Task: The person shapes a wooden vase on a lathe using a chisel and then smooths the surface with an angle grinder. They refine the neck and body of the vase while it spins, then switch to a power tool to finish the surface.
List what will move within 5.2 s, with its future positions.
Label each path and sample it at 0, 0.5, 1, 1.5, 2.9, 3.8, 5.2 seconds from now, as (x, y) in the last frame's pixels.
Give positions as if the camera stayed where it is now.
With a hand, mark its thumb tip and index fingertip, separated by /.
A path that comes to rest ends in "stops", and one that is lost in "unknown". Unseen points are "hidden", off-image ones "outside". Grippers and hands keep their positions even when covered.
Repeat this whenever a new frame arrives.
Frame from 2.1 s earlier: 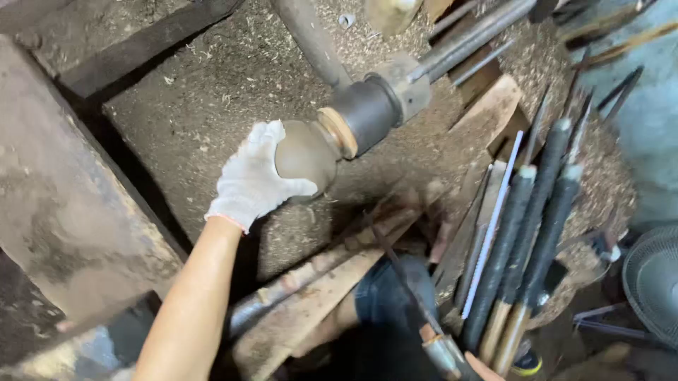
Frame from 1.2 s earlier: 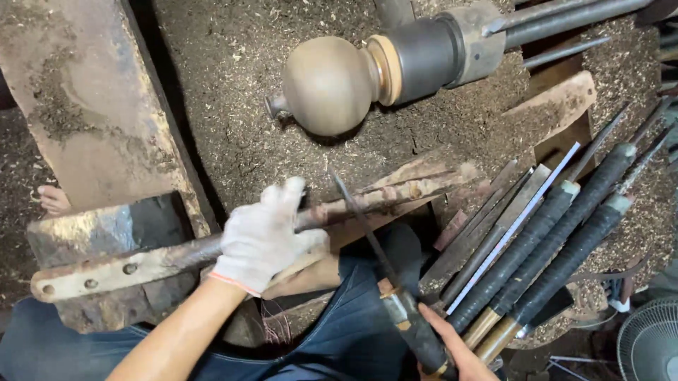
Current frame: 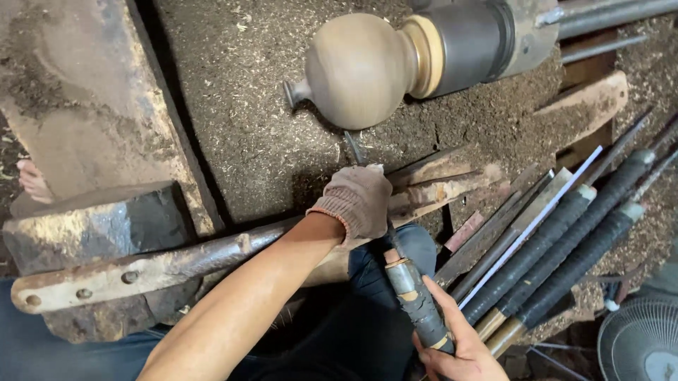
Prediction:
long turning chisel with black-taped handle: (399, 271) (403, 269) (395, 275) (419, 317) (460, 247) (451, 250) (454, 243)
left hand: (371, 220)/(368, 209) (376, 217)/(369, 205) (379, 216)/(378, 205) (373, 162)/(368, 129) (398, 186)/(401, 170) (413, 194)/(405, 172) (415, 194)/(403, 162)
right hand: (422, 364)/(420, 279) (425, 363)/(423, 277) (401, 368)/(417, 285) (436, 379)/(449, 335) (515, 330)/(486, 254) (487, 324)/(472, 253) (493, 310)/(473, 242)

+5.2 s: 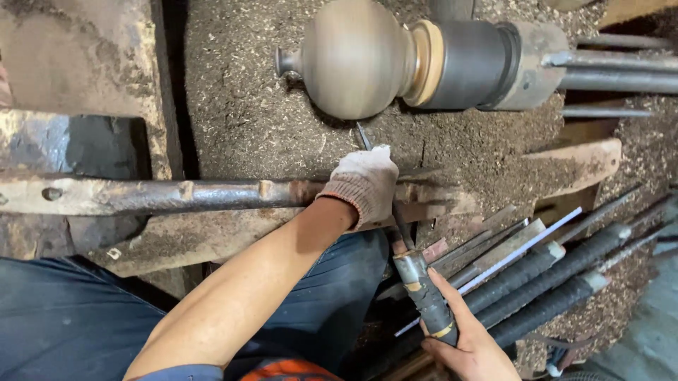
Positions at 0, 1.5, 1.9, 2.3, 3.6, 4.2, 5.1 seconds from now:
long turning chisel with black-taped handle: (409, 265) (395, 274) (428, 275) (456, 256) (433, 262) (466, 253) (456, 255)
left hand: (382, 202)/(380, 167) (385, 203)/(388, 187) (394, 185)/(403, 169) (422, 190)/(407, 179) (409, 188)/(413, 171) (420, 169)/(412, 169) (431, 169)/(424, 168)
right hand: (427, 344)/(428, 269) (394, 357)/(415, 287) (452, 367)/(456, 290) (502, 340)/(479, 271) (441, 339)/(447, 280) (507, 333)/(487, 275) (476, 331)/(466, 270)

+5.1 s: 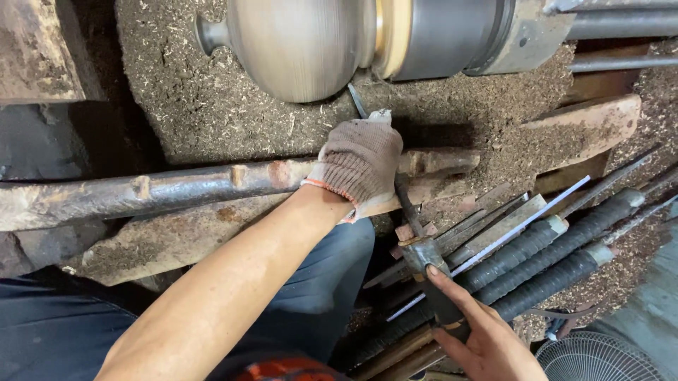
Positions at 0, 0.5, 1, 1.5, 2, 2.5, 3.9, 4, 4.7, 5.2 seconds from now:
long turning chisel with black-taped handle: (420, 252) (410, 252) (406, 251) (408, 254) (408, 255) (407, 254) (391, 311) (391, 319) outside outside
left hand: (390, 153)/(383, 150) (382, 158)/(382, 146) (380, 161)/(380, 149) (394, 178)/(385, 155) (385, 168)/(381, 160) (386, 168)/(382, 155) (368, 51)/outside (376, 80)/outside (318, 103)/outside (258, 111)/outside
right hand: (435, 337)/(429, 269) (421, 331)/(423, 270) (412, 328)/(418, 268) (428, 347)/(433, 269) (428, 343)/(430, 268) (418, 344)/(426, 269) outside/(412, 322) outside/(411, 326) outside outside/(546, 376)

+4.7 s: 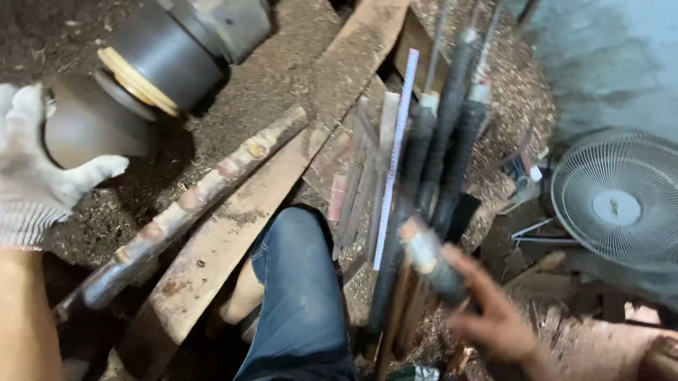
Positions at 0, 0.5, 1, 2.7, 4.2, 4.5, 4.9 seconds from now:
long turning chisel with black-taped handle: (422, 248) (472, 210) (405, 154) stops
flat pointed steel scraper blade: hidden (368, 205) (368, 205) hidden hidden hidden (291, 218)
left hand: (128, 166)/(55, 110) (109, 204)/(12, 146) (64, 187)/(15, 157) (75, 197)/outside (65, 190)/outside (55, 202)/outside (198, 288)/(185, 241)
right hand: (458, 320)/(452, 254) (464, 234)/(484, 185) (387, 233)/(400, 201) (340, 221)/(360, 215) (365, 204)/(381, 206) (372, 199)/(371, 203) (270, 236)/(259, 246)

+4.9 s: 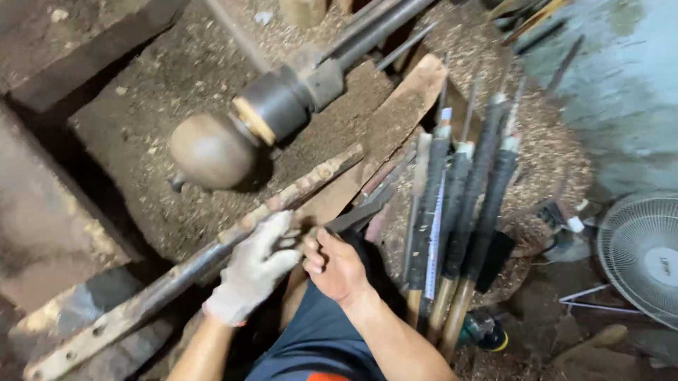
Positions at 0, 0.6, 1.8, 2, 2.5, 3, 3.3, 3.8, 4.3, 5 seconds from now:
long notched metal tool rest bar: (191, 270) (207, 266) (200, 256) (199, 258) (205, 259) (205, 270) stops
flat pointed steel scraper blade: (344, 220) (313, 218) (305, 237) (306, 234) (330, 210) (304, 186) (299, 177) (296, 180) stops
left hand: (284, 249)/(280, 218) (281, 213)/(290, 214) (271, 186)/(278, 198) (275, 183)/(281, 196) (304, 200)/(280, 177) (290, 175)/(288, 182) (287, 154)/(296, 157) (280, 151)/(288, 155) (281, 151)/(289, 155) (287, 157)/(288, 157)
right hand: (328, 232)/(319, 238) (412, 241)/(410, 239) (490, 250)/(499, 247) (492, 250)/(512, 250) (351, 249)/(349, 225) (324, 216)/(320, 193) (315, 202)/(310, 181) (311, 205)/(307, 184) stops

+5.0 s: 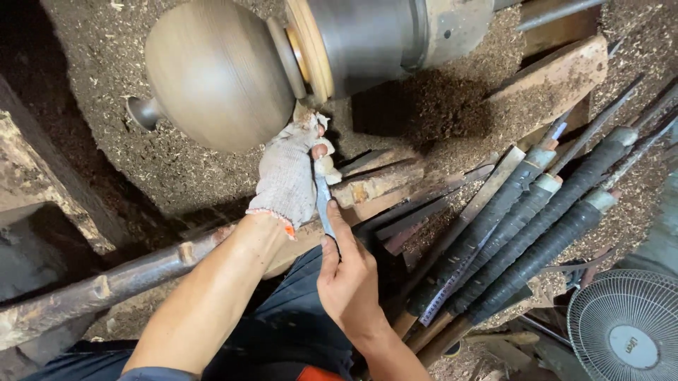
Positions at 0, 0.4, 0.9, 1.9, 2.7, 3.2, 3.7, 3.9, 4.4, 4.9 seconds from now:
flat pointed steel scraper blade: (321, 188) (321, 188) (322, 186) (350, 169) (316, 197) (315, 190) (312, 191) (315, 189) (445, 254) (466, 240)
left hand: (317, 127)/(319, 129) (315, 124)/(320, 125) (315, 124)/(321, 129) (323, 119)/(330, 122) (314, 130)/(325, 138) (312, 122)/(323, 127) (306, 123)/(317, 131) (310, 119)/(321, 129) (268, 148)/(241, 128) (223, 150)/(162, 80)
right hand: (328, 238)/(332, 204) (325, 236)/(330, 205) (330, 238)/(333, 203) (382, 215)/(376, 184) (312, 266)/(330, 222) (308, 254)/(327, 213) (314, 251)/(324, 209) (317, 248)/(329, 207) (413, 292)/(427, 270) (401, 262)/(436, 253)

